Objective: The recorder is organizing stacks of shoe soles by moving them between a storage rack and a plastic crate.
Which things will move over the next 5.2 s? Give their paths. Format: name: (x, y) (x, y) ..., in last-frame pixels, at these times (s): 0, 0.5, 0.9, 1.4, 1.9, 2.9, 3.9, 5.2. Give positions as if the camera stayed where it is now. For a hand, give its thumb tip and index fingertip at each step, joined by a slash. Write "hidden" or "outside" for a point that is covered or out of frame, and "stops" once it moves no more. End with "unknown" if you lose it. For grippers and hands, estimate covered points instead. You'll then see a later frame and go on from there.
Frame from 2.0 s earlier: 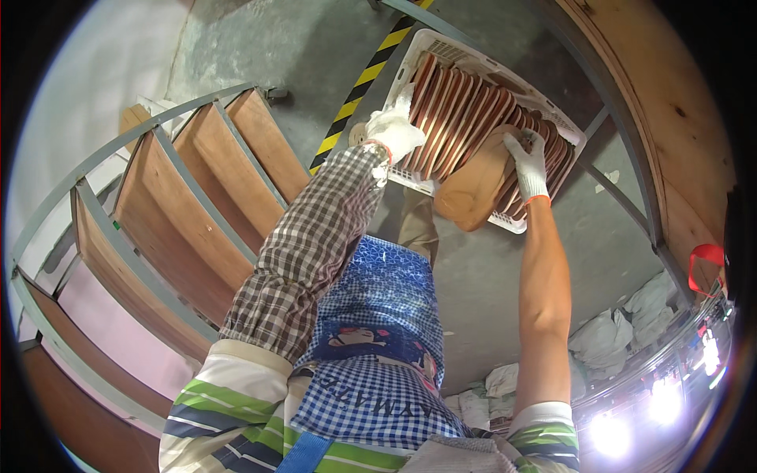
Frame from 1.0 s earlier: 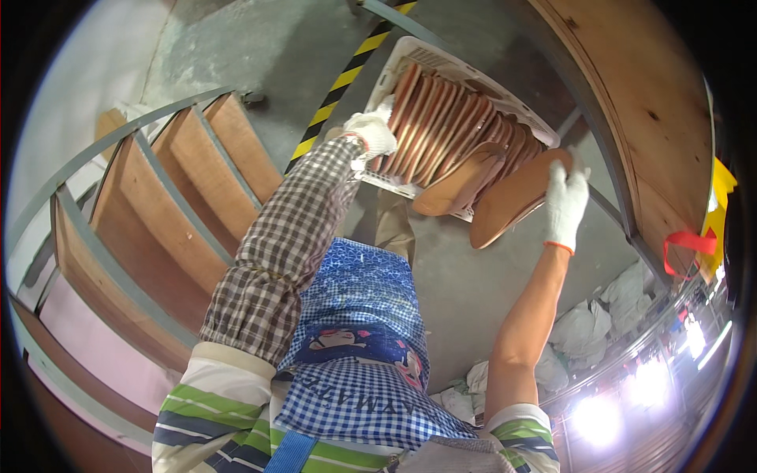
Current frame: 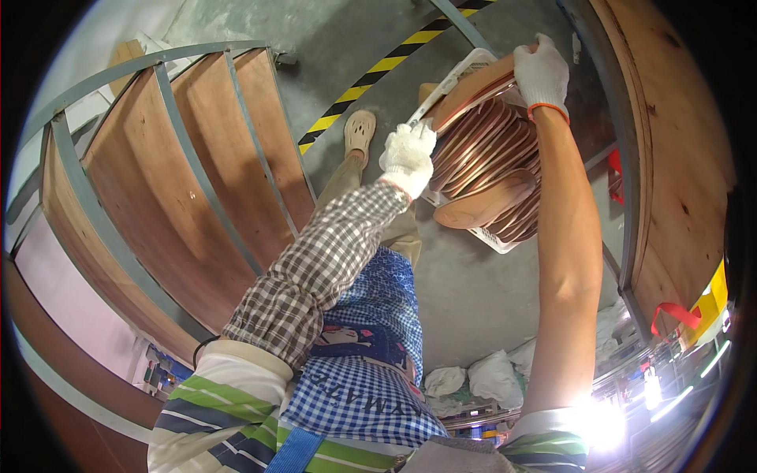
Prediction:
tan shoe sole: (475, 90) (459, 103) (447, 110) (433, 120) (424, 129) (415, 110) (415, 110) hidden
tan shoe sole: (485, 202) (485, 202) (485, 202) (485, 202) (485, 202) (478, 209) (485, 280) (472, 227)
left hand: (420, 149)/(428, 133) (411, 166)/(413, 155) (413, 174)/(409, 158) (418, 175)/(408, 157) (416, 183)/(397, 162) (390, 123)/(381, 117) (439, 202)/(432, 201) (401, 159)/(399, 164)
right hand: (524, 46)/(540, 39) (505, 50)/(522, 43) (483, 65)/(496, 59) (457, 80)/(472, 80) (440, 93)/(455, 89) (477, 178)/(518, 175) (480, 304)/(480, 293) (484, 232)/(464, 230)

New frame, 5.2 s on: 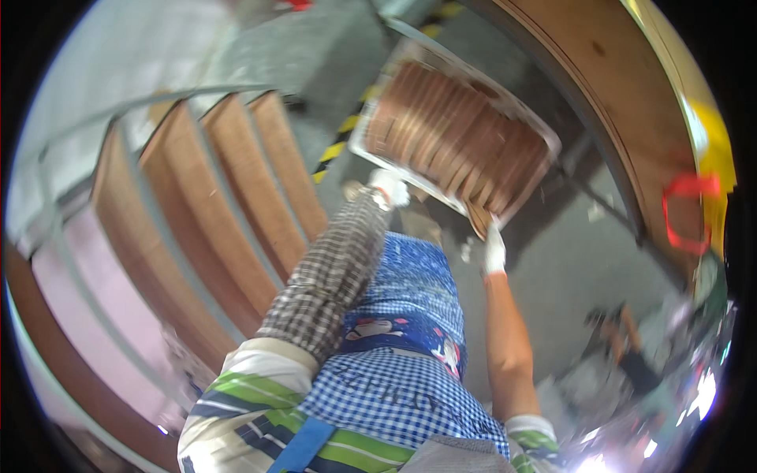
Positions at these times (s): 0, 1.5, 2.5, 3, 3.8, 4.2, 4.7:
left hand: (401, 169)/(399, 173) (354, 411)/(354, 406) outside outside outside outside (296, 453)/(277, 459)
right hand: (493, 221)/(476, 226) outside outside outside outside outside outside

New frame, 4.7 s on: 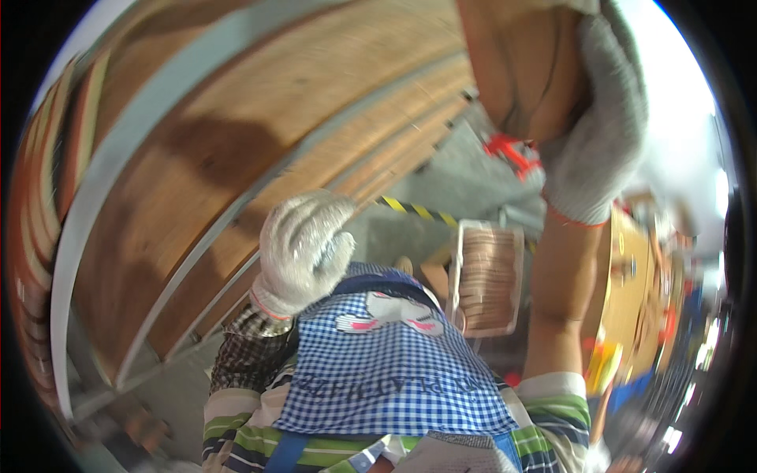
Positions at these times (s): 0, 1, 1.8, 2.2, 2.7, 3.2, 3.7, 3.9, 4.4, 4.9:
tan shoe sole: (526, 65) (484, 283) (518, 301) (518, 295) (546, 243) (537, 229) (520, 224) (520, 230) (509, 236) (526, 229)
left hand: (344, 237)/(347, 207) (329, 245)/(326, 242) (438, 241)/(436, 237) (484, 255)/(483, 234) (478, 254)/(485, 242) (479, 254)/(487, 244) (482, 255)/(490, 244) (481, 259)/(489, 245) (469, 258)/(479, 242) (449, 250)/(446, 249)
right hand: (576, 27)/outside (480, 301)/(491, 295) (511, 323)/(506, 316) (525, 323)/(509, 319) (545, 266)/(546, 265) (536, 249)/(535, 244) (519, 234)/(517, 234) (518, 245)/(515, 240) (506, 253)/(511, 246) (478, 295)/(478, 298)

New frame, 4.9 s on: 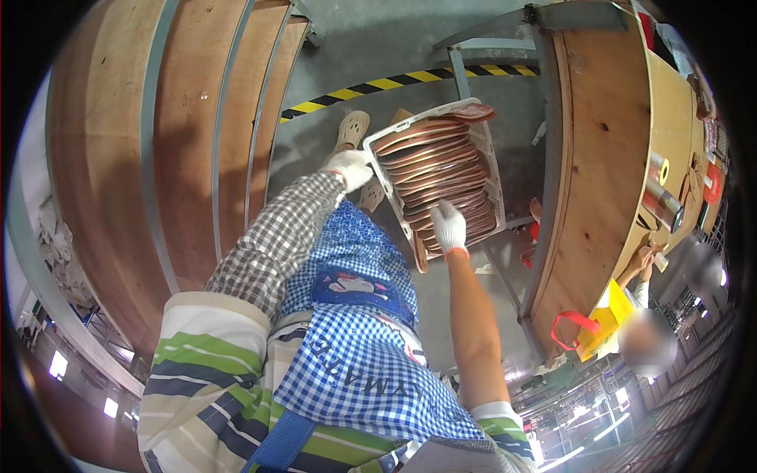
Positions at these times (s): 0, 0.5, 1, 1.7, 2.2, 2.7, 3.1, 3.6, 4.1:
tan shoe sole: (420, 252) (422, 242) (432, 257) (442, 123) (424, 117) (436, 118) (441, 114) hidden hidden
left hand: (364, 167)/(364, 160) (307, 177)/(300, 166) (382, 160)/(372, 127) (394, 167)/(390, 138) (397, 170)/(392, 140) (396, 178)/(387, 144) (377, 186)/(372, 157) (282, 219)/(277, 218) (297, 251)/(294, 246)
right hand: (432, 205)/(438, 200) (409, 240)/(427, 230) (444, 275)/(446, 255) (489, 119)/(485, 109) (460, 97)/(455, 98) (454, 107)/(454, 108) (464, 130)/(458, 131) (432, 233)/(434, 234) (266, 193)/(252, 168)

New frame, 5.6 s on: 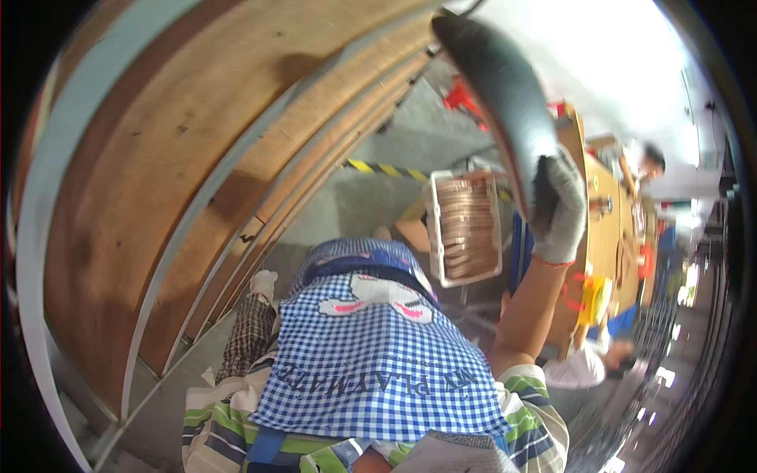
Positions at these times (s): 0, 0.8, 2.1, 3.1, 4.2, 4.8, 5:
dark-faced shoe sole: (506, 112) (446, 193) hidden hidden hidden hidden hidden
brown shoe sole: hidden hidden hidden hidden hidden (460, 10) (402, 178)
brown shoe sole: hidden hidden hidden hidden hidden (379, 87) (451, 171)
left hand: (273, 279)/(271, 279) (268, 279)/(258, 276) (280, 284)/(268, 282) (285, 321)/(283, 315) (296, 319)/(295, 311) (271, 272)/(269, 268) (302, 243)/(308, 231)
right hand: (557, 162)/(548, 140) (465, 189)/(457, 186) (440, 156)/(440, 146) unknown

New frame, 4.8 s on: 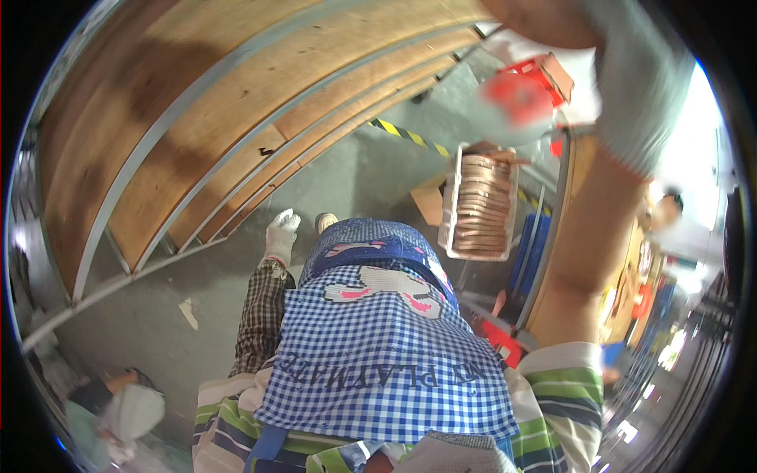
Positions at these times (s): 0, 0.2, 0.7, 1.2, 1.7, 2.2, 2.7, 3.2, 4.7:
brown shoe sole: (544, 18) (474, 130) (457, 251) (466, 252) (492, 200) (508, 207) stops
brown shoe sole: (479, 56) (509, 139) (452, 249) (459, 261) (459, 296) (476, 248) (499, 229) (491, 222) (496, 223)
brown shoe sole: hidden hidden hidden (443, 289) (452, 278) (460, 268) (467, 257) (464, 253) (486, 258)
left hand: (296, 217)/(293, 213) (341, 188)/(345, 179) (440, 232)/(433, 242) (458, 234)/(447, 234) (483, 200)/(482, 193) (481, 253)/(474, 243) (492, 234)/(509, 229) (481, 250)/(498, 250) (478, 249)/(495, 251)

